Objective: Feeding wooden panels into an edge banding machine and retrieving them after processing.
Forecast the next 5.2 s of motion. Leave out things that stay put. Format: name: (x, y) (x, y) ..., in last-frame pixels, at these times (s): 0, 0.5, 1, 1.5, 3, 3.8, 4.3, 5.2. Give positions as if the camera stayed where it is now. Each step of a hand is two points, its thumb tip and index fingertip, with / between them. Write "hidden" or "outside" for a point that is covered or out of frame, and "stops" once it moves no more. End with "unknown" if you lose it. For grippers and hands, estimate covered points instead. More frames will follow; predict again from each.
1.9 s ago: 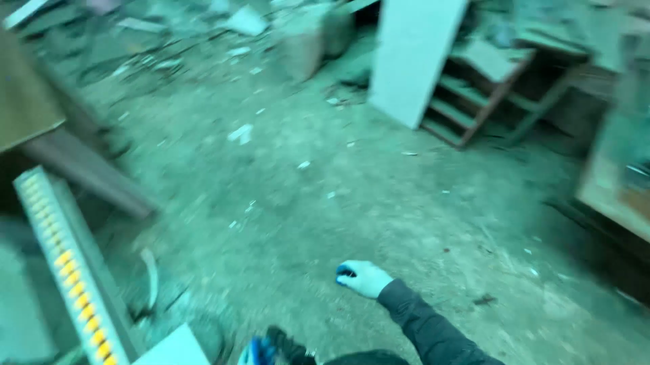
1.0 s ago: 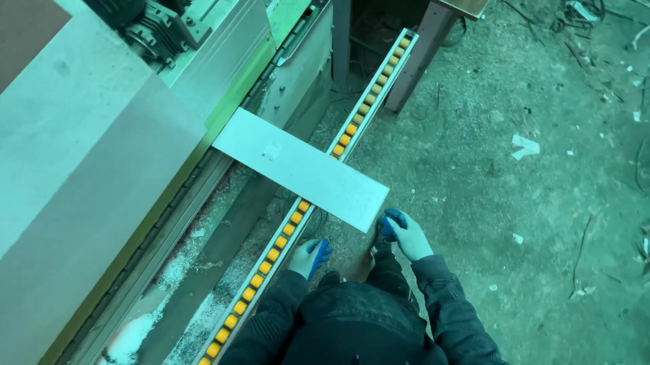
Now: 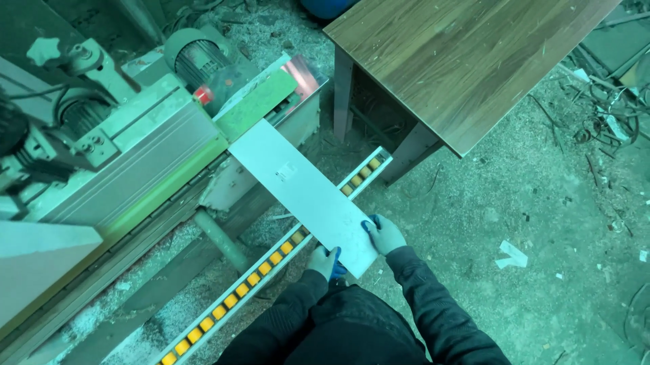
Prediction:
narrow white wooden panel: (303, 198) (365, 153) (352, 208) outside outside outside hidden hidden
left hand: (344, 246)/(337, 255) (388, 230)/(376, 233) (367, 304)/(351, 299) outside outside outside unknown
right hand: (364, 222)/(366, 218) (408, 214)/(406, 211) (369, 181)/(365, 188) (273, 358)/(266, 347) outside outside unknown

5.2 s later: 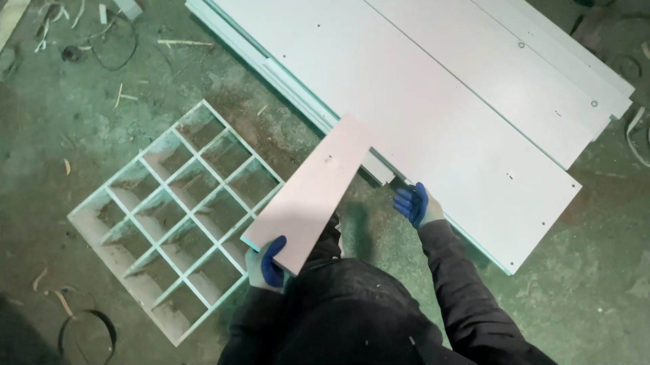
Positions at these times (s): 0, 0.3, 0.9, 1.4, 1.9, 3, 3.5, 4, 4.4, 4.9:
narrow white wooden panel: (313, 191) (269, 102) (252, 28) (295, 18) (313, 12) (307, 8) (300, 13) (300, 13) (300, 13) (300, 20)
left hand: (286, 238)/(272, 235) (240, 98)/(227, 107) outside/(225, 10) outside outside outside outside outside/(280, 6) outside (272, 26)/(256, 26)
right hand: (419, 180)/(407, 185) (421, 142)/(411, 148) (389, 51)/(383, 62) (388, 101)/(384, 113) (310, 78)/(308, 88) (283, 109)/(283, 114) (308, 154)/(308, 156) (331, 109)/(332, 113) (340, 45)/(340, 50) (312, 14)/(309, 22)

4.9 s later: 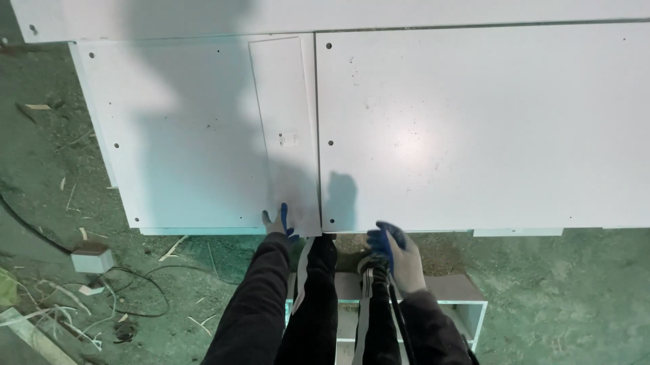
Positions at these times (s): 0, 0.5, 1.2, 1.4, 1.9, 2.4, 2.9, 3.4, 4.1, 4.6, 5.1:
narrow white wooden panel: (285, 134) (294, 132) (299, 147) (299, 147) hidden hidden hidden hidden hidden hidden hidden
left hand: (286, 206)/(263, 211) (299, 167)/(268, 155) (432, 184)/(419, 147) (529, 265)/(579, 248) outside outside outside outside outside outside outside
right hand: (384, 232)/(376, 225) (381, 229)/(376, 222) (469, 252)/(460, 235) (619, 336)/(603, 310) outside outside outside outside outside outside outside

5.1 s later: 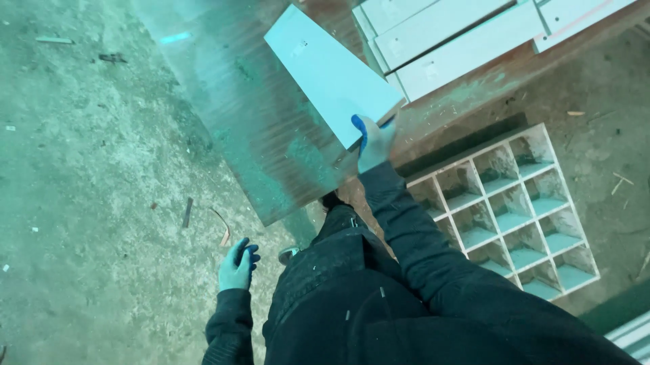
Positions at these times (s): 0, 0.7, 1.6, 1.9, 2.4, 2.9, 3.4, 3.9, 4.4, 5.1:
narrow white wooden panel: (327, 73) (164, 342) outside outside outside outside outside outside outside outside
left hand: (248, 248)/(247, 237) outside outside outside outside outside outside outside outside outside
right hand: (345, 99)/(391, 98) (238, 285)/(224, 285) outside outside outside outside outside outside outside outside

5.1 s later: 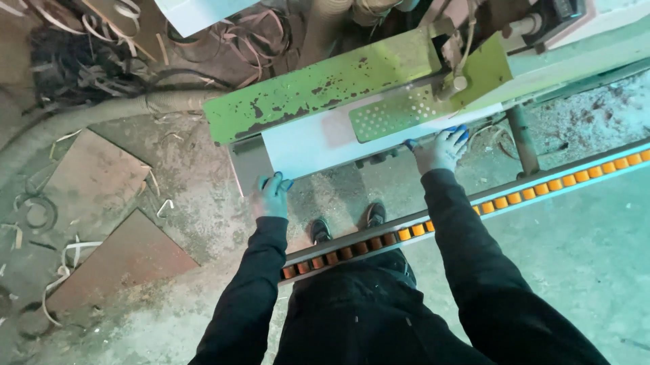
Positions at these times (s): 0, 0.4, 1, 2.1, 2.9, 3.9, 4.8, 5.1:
narrow white wooden panel: (382, 127) (416, 127) (399, 41) stops
left hand: (289, 179)/(283, 175) (329, 184)/(319, 165) (417, 229)/(439, 207) (643, 160)/outside outside outside outside outside
right hand: (410, 142)/(451, 127) (431, 170)/(454, 160) (530, 261)/(531, 255) outside outside outside outside outside

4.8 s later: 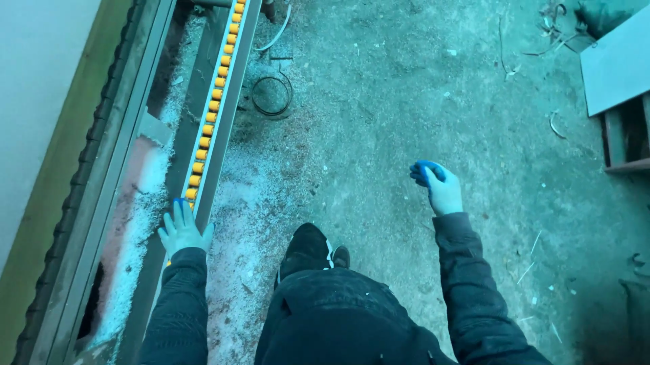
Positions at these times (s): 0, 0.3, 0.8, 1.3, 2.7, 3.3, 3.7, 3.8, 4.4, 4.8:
left hand: (213, 226)/(184, 199) (224, 157)/(196, 133) (267, 32)/(242, 4) outside outside outside outside outside outside outside
right hand: (422, 165)/(417, 161) (406, 107)/(404, 102) (416, 47)/(412, 53) outside outside outside stops

